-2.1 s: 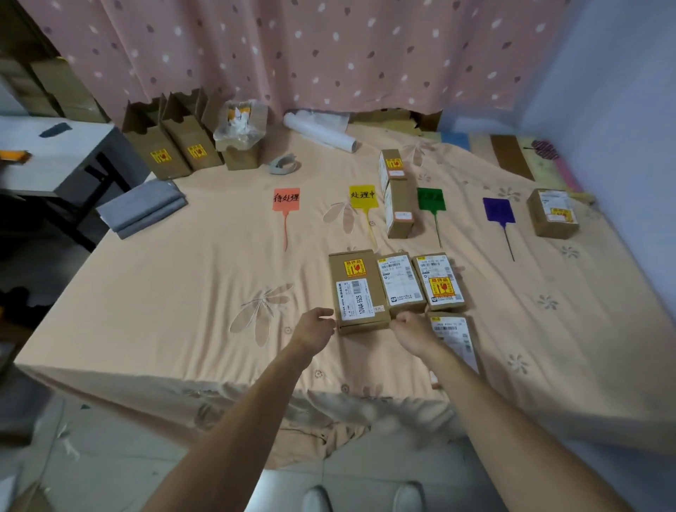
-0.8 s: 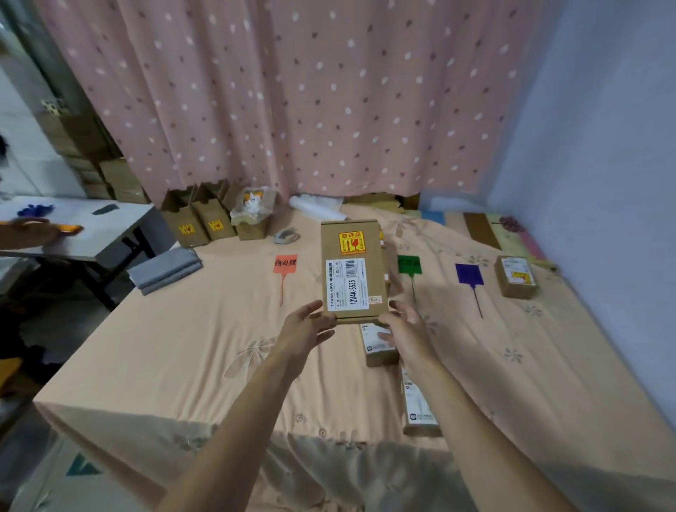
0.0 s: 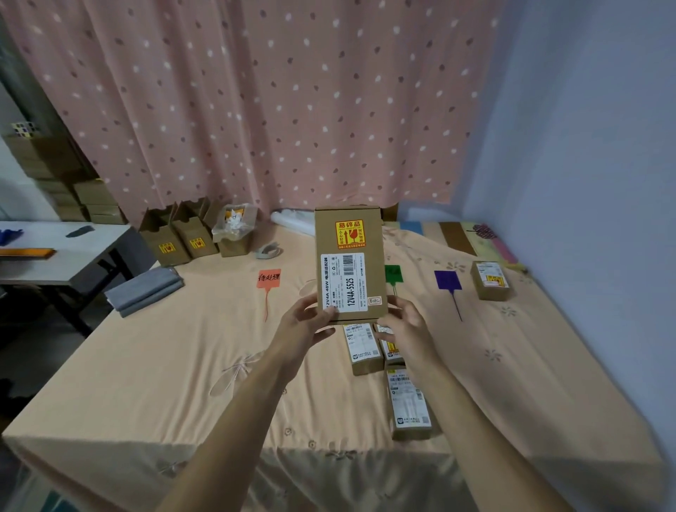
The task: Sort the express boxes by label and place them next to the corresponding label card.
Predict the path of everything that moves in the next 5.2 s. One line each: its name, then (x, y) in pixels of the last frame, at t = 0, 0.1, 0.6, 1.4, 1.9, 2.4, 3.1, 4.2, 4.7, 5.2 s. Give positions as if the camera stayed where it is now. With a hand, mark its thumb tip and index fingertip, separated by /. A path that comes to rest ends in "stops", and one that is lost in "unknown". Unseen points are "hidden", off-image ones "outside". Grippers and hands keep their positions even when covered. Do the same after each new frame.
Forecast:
large flat cardboard box with fragile sticker: (351, 264) (353, 263) (360, 270) (343, 268) (455, 281) (511, 296) (509, 297) (511, 307) stops
left hand: (334, 308)/(329, 296) (340, 305)/(328, 294) (371, 317)/(342, 301) (340, 311)/(357, 305) (446, 311)/(450, 304) (505, 308)/(513, 311) (509, 312)/(510, 312) (371, 348)/(380, 351) (354, 380)/(366, 386) (350, 373)/(353, 368)
right hand: (376, 313)/(380, 298) (377, 308)/(377, 299) (374, 312)/(358, 309) (329, 307)/(360, 291) (445, 308)/(469, 302) (510, 315)/(527, 310) (513, 318)/(526, 307) (431, 323)/(449, 305) (404, 373)/(411, 366) (373, 364)/(379, 354)

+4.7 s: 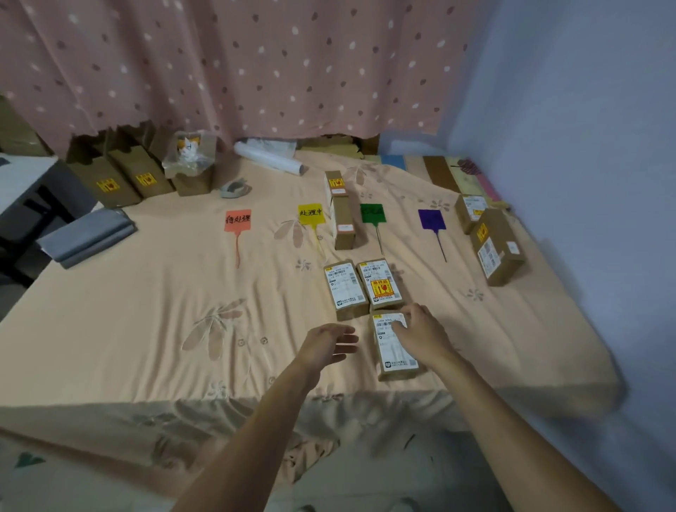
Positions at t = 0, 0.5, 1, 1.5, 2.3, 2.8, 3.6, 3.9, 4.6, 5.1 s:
small cardboard box with white shipping label: (345, 289) (345, 289) (341, 292) (346, 252) (397, 193) (436, 196) (375, 238) (345, 268) (346, 253) (351, 247)
left hand: (341, 329)/(354, 334) (335, 321)/(337, 315) (335, 313)/(329, 311) (337, 275)/(333, 281) (410, 216)/(384, 208) (479, 247)/(422, 208) (391, 270)/(355, 254) (363, 301)/(340, 276) (359, 284)/(344, 261) (361, 274)/(347, 256)
right hand: (395, 320)/(400, 312) (360, 311)/(364, 300) (352, 306)/(354, 313) (368, 266)/(369, 263) (426, 230)/(412, 217) (448, 231)/(412, 227) (394, 256)/(394, 246) (357, 276)/(361, 272) (352, 267)/(348, 269) (352, 267)/(357, 269)

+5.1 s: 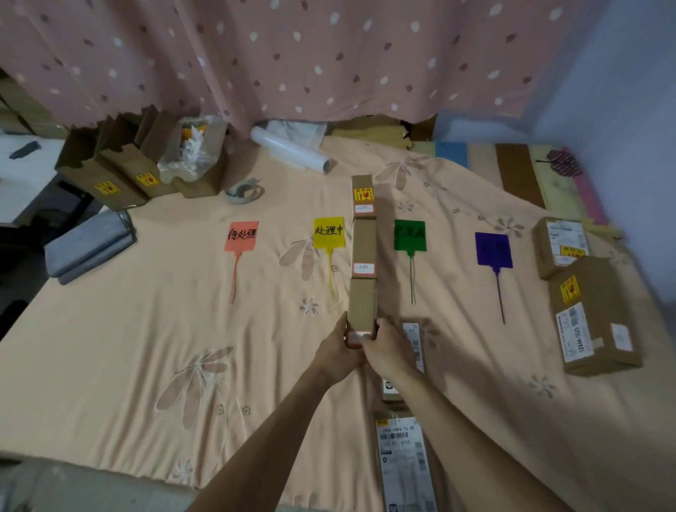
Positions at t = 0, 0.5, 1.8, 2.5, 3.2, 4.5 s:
small box with fragile sticker on its shipping label: (407, 357) (407, 357) (424, 358) (415, 422) (419, 488) (471, 400)
left hand: (373, 351)/(359, 313) (364, 360)/(329, 329) (405, 408)/(419, 376) (370, 475)/(360, 445) outside outside/(470, 503)
right hand: (364, 332)/(372, 331) (373, 332)/(385, 325) (445, 371)/(453, 366) (427, 498)/(454, 465) outside/(380, 496) (521, 437)/(479, 397)

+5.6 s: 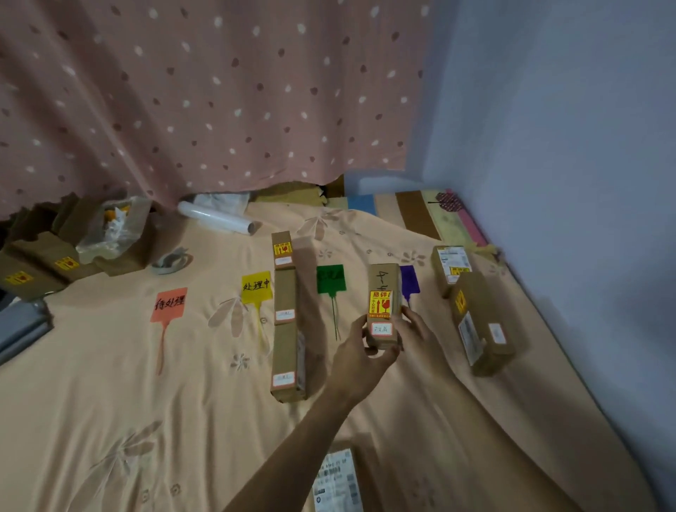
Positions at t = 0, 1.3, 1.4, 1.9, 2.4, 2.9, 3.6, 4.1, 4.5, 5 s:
small box with fragile sticker on its shipping label: (383, 305) (372, 259) stops
small labelled box with handwriting on its side: (336, 482) (336, 482) (336, 482) (336, 482) (336, 482) (340, 470) (323, 406) (295, 402) (268, 409) (224, 441)
left hand: (399, 347)/(375, 315) (370, 305)/(349, 292) (360, 320)/(347, 308) (301, 432)/(303, 426) (300, 504)/(302, 507) outside outside/(324, 508) outside outside outside
right hand: (393, 317)/(392, 309) (383, 281)/(393, 278) (380, 293)/(391, 285) (359, 409)/(374, 388) (362, 493)/(372, 476) outside/(351, 508) outside/(389, 464) outside outside outside

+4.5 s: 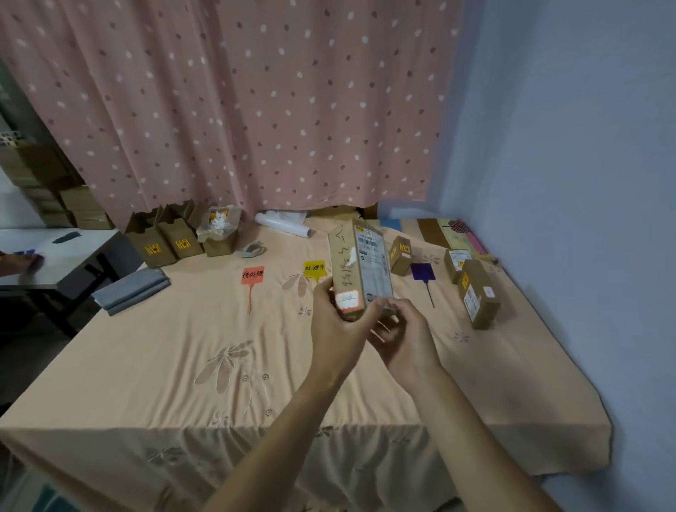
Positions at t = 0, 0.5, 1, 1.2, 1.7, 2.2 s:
small labelled box with handwriting on its side: (360, 269) (344, 273) (287, 284) (273, 295) (276, 288) (284, 271)
left hand: (381, 300)/(344, 278) (375, 314)/(318, 280) (293, 319)/(250, 297) (256, 329)/(230, 315) (268, 300)/(250, 292) (279, 271)/(269, 266)
right hand: (383, 302)/(368, 289) (364, 309)/(334, 303) (285, 324)/(273, 312) (264, 331)/(260, 320) (262, 288)/(269, 280) (279, 262)/(283, 259)

